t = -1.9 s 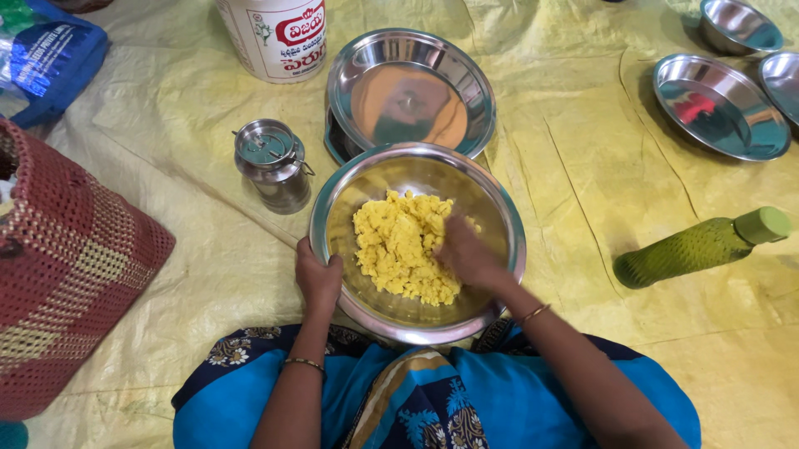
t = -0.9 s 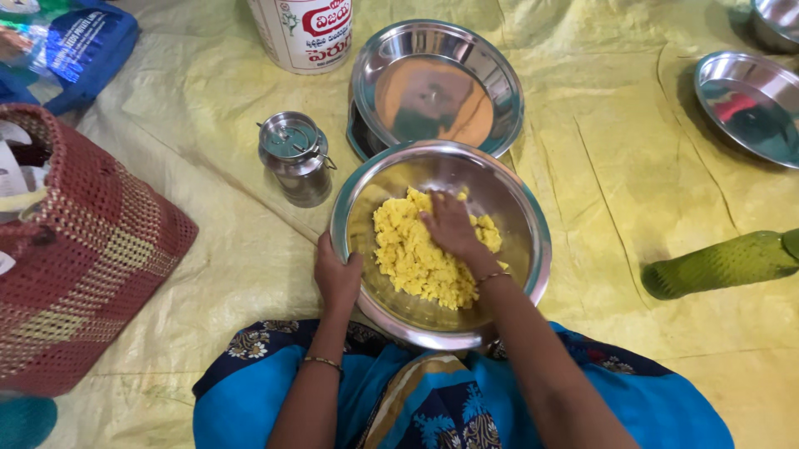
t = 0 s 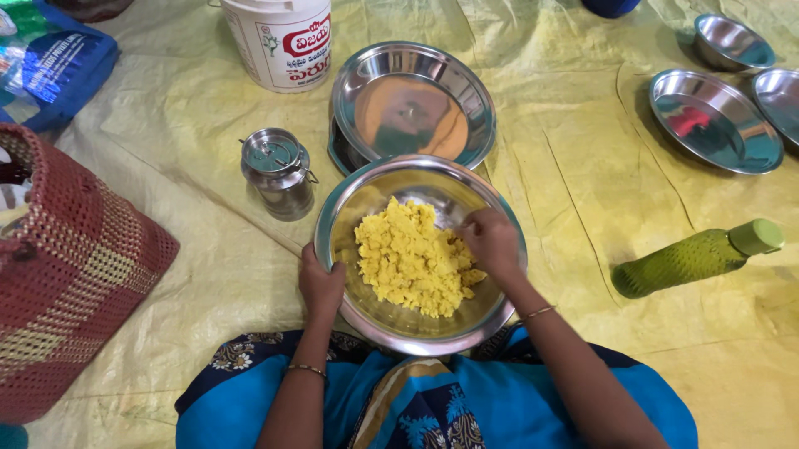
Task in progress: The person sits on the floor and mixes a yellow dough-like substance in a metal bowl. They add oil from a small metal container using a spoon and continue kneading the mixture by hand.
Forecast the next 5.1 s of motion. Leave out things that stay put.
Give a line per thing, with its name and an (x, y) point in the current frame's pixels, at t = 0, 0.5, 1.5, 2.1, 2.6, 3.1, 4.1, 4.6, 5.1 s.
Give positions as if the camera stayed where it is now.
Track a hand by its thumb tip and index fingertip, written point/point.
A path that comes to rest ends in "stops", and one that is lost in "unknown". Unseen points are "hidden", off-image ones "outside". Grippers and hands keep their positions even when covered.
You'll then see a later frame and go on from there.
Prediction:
right hand: (457, 236)/(468, 227) (475, 206)/(476, 202) (473, 196)/(472, 198) (468, 209)/(469, 227) (455, 216)/(450, 217) (441, 224)/(445, 205) (385, 273)/(375, 254) (400, 296)/(392, 294) (427, 271)/(440, 264)

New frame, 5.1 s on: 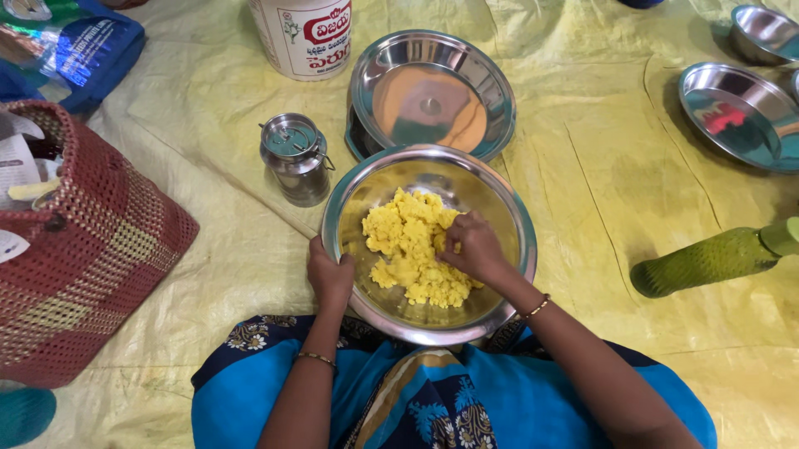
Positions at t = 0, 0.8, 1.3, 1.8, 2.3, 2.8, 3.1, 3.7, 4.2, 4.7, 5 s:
right hand: (441, 259)/(455, 252) (418, 257)/(408, 239) (445, 247)/(436, 239) (468, 243)/(463, 233) (466, 237)/(473, 227) (452, 304)/(470, 257) (442, 307)/(462, 263) (483, 222)/(483, 205) (414, 269)/(437, 241) (470, 236)/(475, 226) (454, 236)/(464, 249)

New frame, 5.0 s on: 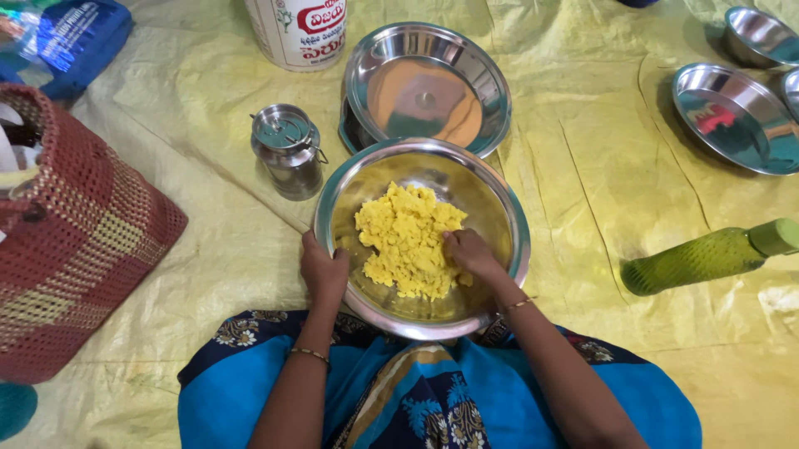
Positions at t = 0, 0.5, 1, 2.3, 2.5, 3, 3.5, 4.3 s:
right hand: (446, 232)/(455, 246) (454, 221)/(453, 211) (416, 249)/(413, 238) (452, 207)/(436, 225) (440, 224)/(434, 233) (441, 228)/(440, 219) (445, 220)/(438, 214) (436, 225)/(432, 221)

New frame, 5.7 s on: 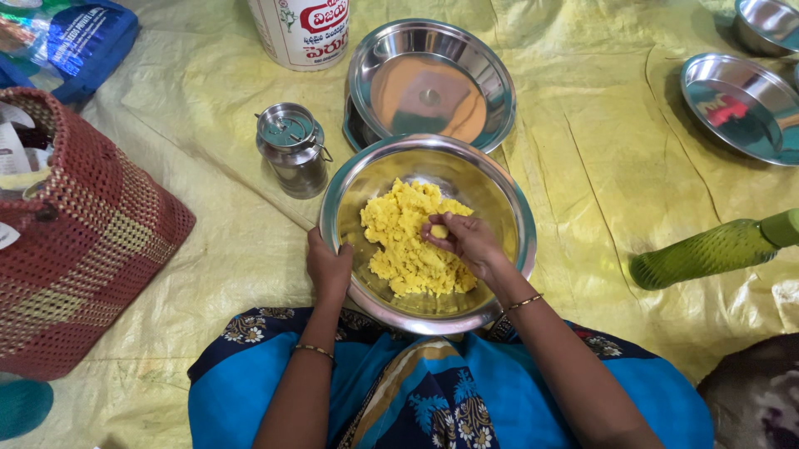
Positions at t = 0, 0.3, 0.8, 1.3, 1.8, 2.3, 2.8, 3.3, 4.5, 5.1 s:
right hand: (445, 219)/(433, 220) (447, 212)/(433, 227) (440, 224)/(432, 218) (446, 221)/(438, 216) (446, 221)/(436, 216) (457, 206)/(441, 231) (449, 226)/(443, 215) (448, 217)/(443, 217) (463, 205)/(449, 210) (454, 210)/(445, 216)

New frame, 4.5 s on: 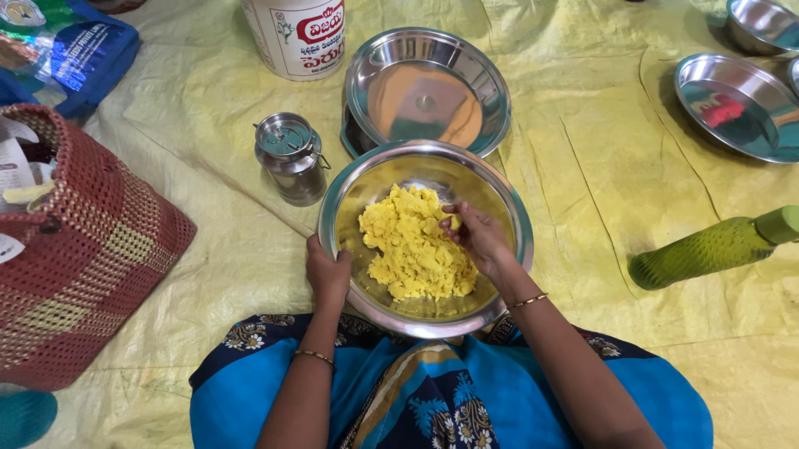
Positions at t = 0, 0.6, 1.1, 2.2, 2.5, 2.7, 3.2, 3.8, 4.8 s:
right hand: (460, 207)/(446, 212) (451, 212)/(443, 218) (450, 220)/(437, 212) (447, 232)/(437, 218) (446, 228)/(441, 215) (438, 224)/(444, 196) (371, 204)/(380, 187) (442, 298)/(423, 293) (376, 240)/(369, 215)

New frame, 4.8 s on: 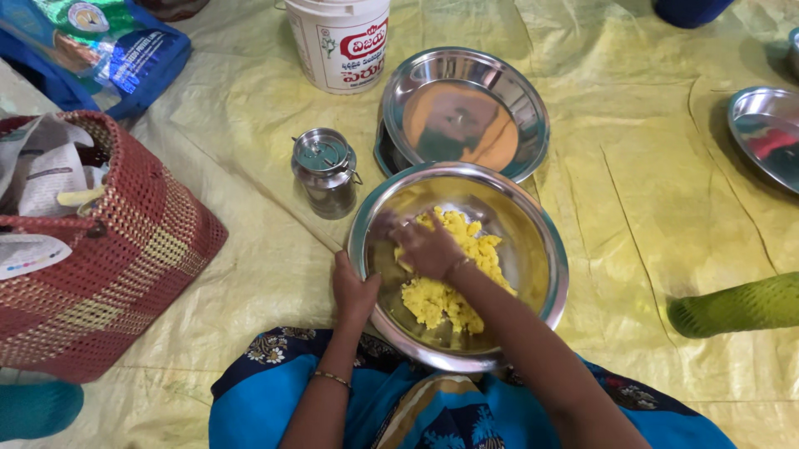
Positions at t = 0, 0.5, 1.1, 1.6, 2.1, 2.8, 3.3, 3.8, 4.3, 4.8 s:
right hand: (400, 257)/(395, 231) (472, 278)/(488, 250) (441, 281)/(442, 244) (454, 275)/(453, 271) (437, 342)/(433, 334) (429, 305)/(413, 282) (530, 241)/(522, 225) (471, 278)/(475, 274) (454, 283)/(454, 256) (468, 263)/(473, 234)

